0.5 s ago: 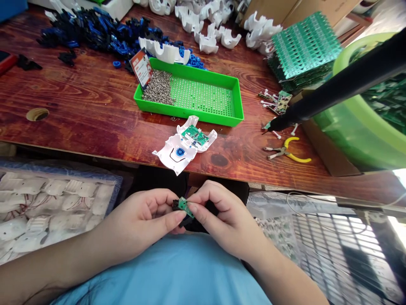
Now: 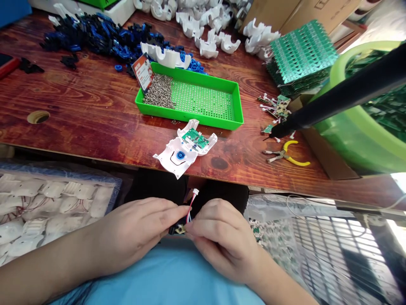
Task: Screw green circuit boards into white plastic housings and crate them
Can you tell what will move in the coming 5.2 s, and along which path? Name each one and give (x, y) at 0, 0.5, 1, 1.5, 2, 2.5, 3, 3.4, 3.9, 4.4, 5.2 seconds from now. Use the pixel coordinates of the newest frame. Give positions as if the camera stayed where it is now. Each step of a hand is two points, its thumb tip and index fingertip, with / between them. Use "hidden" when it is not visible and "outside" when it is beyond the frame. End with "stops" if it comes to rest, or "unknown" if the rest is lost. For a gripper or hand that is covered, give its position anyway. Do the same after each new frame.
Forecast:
small green circuit board with wire connector: (181, 229) (178, 229) (179, 227) (177, 230) (177, 225) (175, 236) (177, 209) (167, 223) (178, 183) (212, 124) (181, 177)
black plastic bracket: (174, 228) (172, 229) (174, 228) (172, 229) (173, 219) (170, 229) (177, 219) (163, 231) (177, 196) (207, 131) (180, 187)
open white plastic housing with green board: (186, 149) (186, 149) (186, 149) (186, 149) (186, 149) (186, 149) (186, 149) (186, 149) (186, 149) (186, 149) (180, 180)
left hand: (161, 221)/(190, 213) (161, 222)/(185, 213) (158, 224)/(182, 212) (157, 224)/(181, 214) (147, 221)/(176, 209) (145, 226)/(175, 217) (172, 213)/(189, 203) (161, 215)/(177, 230) (173, 184)/(183, 194) (163, 140)/(166, 140) (175, 190)/(179, 178)
right hand: (196, 233)/(185, 232) (199, 229)/(180, 232) (185, 234)/(182, 228) (185, 234)/(180, 232) (190, 235)/(195, 217) (192, 234)/(192, 231) (187, 230)/(189, 212) (176, 239)/(180, 219) (179, 208)/(186, 181) (206, 146)/(216, 128) (186, 199)/(186, 174)

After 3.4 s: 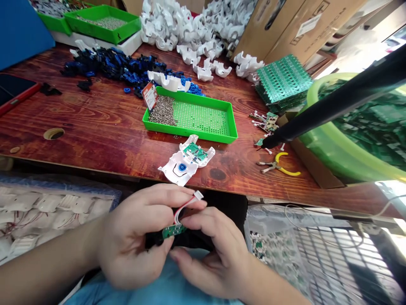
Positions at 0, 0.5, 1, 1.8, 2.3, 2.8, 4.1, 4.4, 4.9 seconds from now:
small green circuit board with wire connector: (174, 230) (183, 193) (210, 141) (184, 188) (182, 209) (174, 209) (180, 209) (177, 205) (185, 197)
black plastic bracket: (170, 238) (182, 205) (207, 146) (183, 198) (183, 219) (175, 218) (180, 214) (178, 212) (187, 206)
open white plastic housing with green board: (187, 161) (187, 161) (187, 161) (182, 190) (182, 202) (179, 196) (181, 194) (182, 192) (189, 188)
left hand: (167, 223)/(183, 236) (178, 195)/(187, 203) (168, 154)/(169, 154) (178, 200)/(182, 189) (179, 221)/(190, 192) (182, 212)/(183, 182) (177, 215)/(184, 187) (178, 209)/(184, 181) (190, 195)/(196, 177)
right hand: (181, 247)/(186, 225) (183, 217)/(190, 191) (205, 160)/(214, 144) (189, 209)/(188, 185) (193, 223)/(184, 206) (186, 225)/(178, 209) (188, 214)/(191, 211) (187, 209)/(191, 206) (196, 200)/(201, 200)

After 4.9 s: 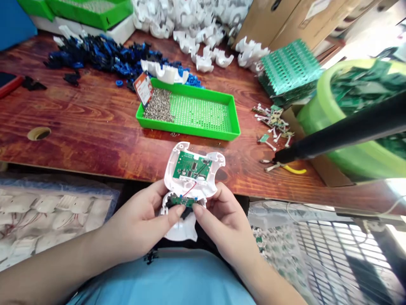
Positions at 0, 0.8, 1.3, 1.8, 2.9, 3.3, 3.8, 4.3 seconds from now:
small green circuit board with wire connector: (184, 202) (198, 172) (196, 170) (196, 170) (193, 170) (193, 170) (192, 171) (191, 166)
black plastic bracket: (187, 211) (203, 177) (203, 175) (203, 176) (200, 175) (200, 175) (199, 177) (199, 172)
open white plastic housing with green board: (188, 190) (199, 166) (197, 166) (197, 166) (194, 165) (194, 165) (193, 167) (192, 161)
black electric screwdriver: (346, 131) (347, 40) (302, 3) hidden (265, 31) (264, 33) (270, 24) outside
left hand: (189, 199)/(196, 178) (210, 169)/(210, 165) (209, 165)/(207, 163) (207, 164)/(207, 162) (203, 165)/(204, 159) (203, 165)/(204, 160) (204, 167)/(201, 158) (204, 163)/(204, 162)
right hand: (196, 205)/(201, 204) (308, 74)/(340, 39) (263, 36)/(267, 45) unknown

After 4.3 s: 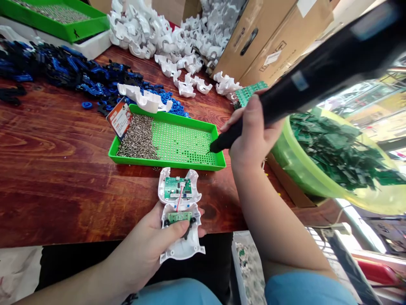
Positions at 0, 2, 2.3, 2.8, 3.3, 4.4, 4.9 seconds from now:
black electric screwdriver: (304, 85) hidden hidden (285, 95) (269, 89) hidden hidden
left hand: (195, 216)/(193, 206) (193, 214)/(190, 191) (194, 215)/(190, 198) (191, 215)/(191, 204) (192, 214)/(193, 202) (192, 214)/(189, 195) (192, 215)/(188, 190)

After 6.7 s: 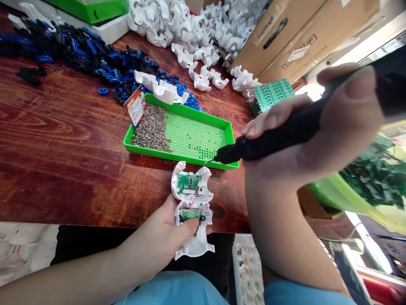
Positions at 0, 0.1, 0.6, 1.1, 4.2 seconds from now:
black plastic bracket: (199, 221) (199, 221) (199, 220) (200, 224) (190, 219)
black electric screwdriver: (317, 117) (309, 128) (299, 117) (303, 125) (337, 156)
left hand: (205, 213)/(201, 191) (204, 213)/(202, 191) (206, 214)/(202, 192) (206, 219)/(201, 192) (203, 228)/(203, 198)

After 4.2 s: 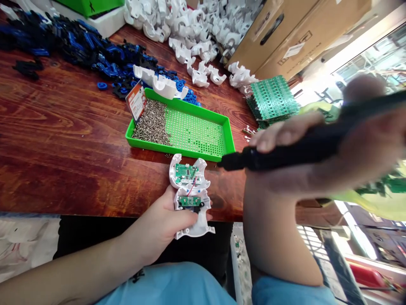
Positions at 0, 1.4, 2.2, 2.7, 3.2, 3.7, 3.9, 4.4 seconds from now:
small green circuit board with wire connector: (189, 202) (192, 204) (186, 205) (190, 218) (204, 271) (206, 284) (210, 284) hidden
black plastic bracket: (192, 208) (195, 211) (193, 219) (192, 225) (206, 283) (209, 295) (213, 295) hidden
open white plastic housing with green board: (191, 194) (193, 197) (192, 194) (192, 208) (209, 258) (211, 270) (217, 274) (223, 263)
black electric screwdriver: (324, 142) (320, 152) (362, 203) hidden outside stops
left hand: (204, 215)/(203, 190) (207, 217)/(203, 190) (212, 212)/(202, 167) (207, 227)/(199, 193) (223, 296)/(218, 229) (227, 302)/(214, 226) (224, 289)/(214, 218) (215, 285)/(228, 231)
right hand: (369, 94)/(350, 86) (363, 101)/(288, 87) unknown

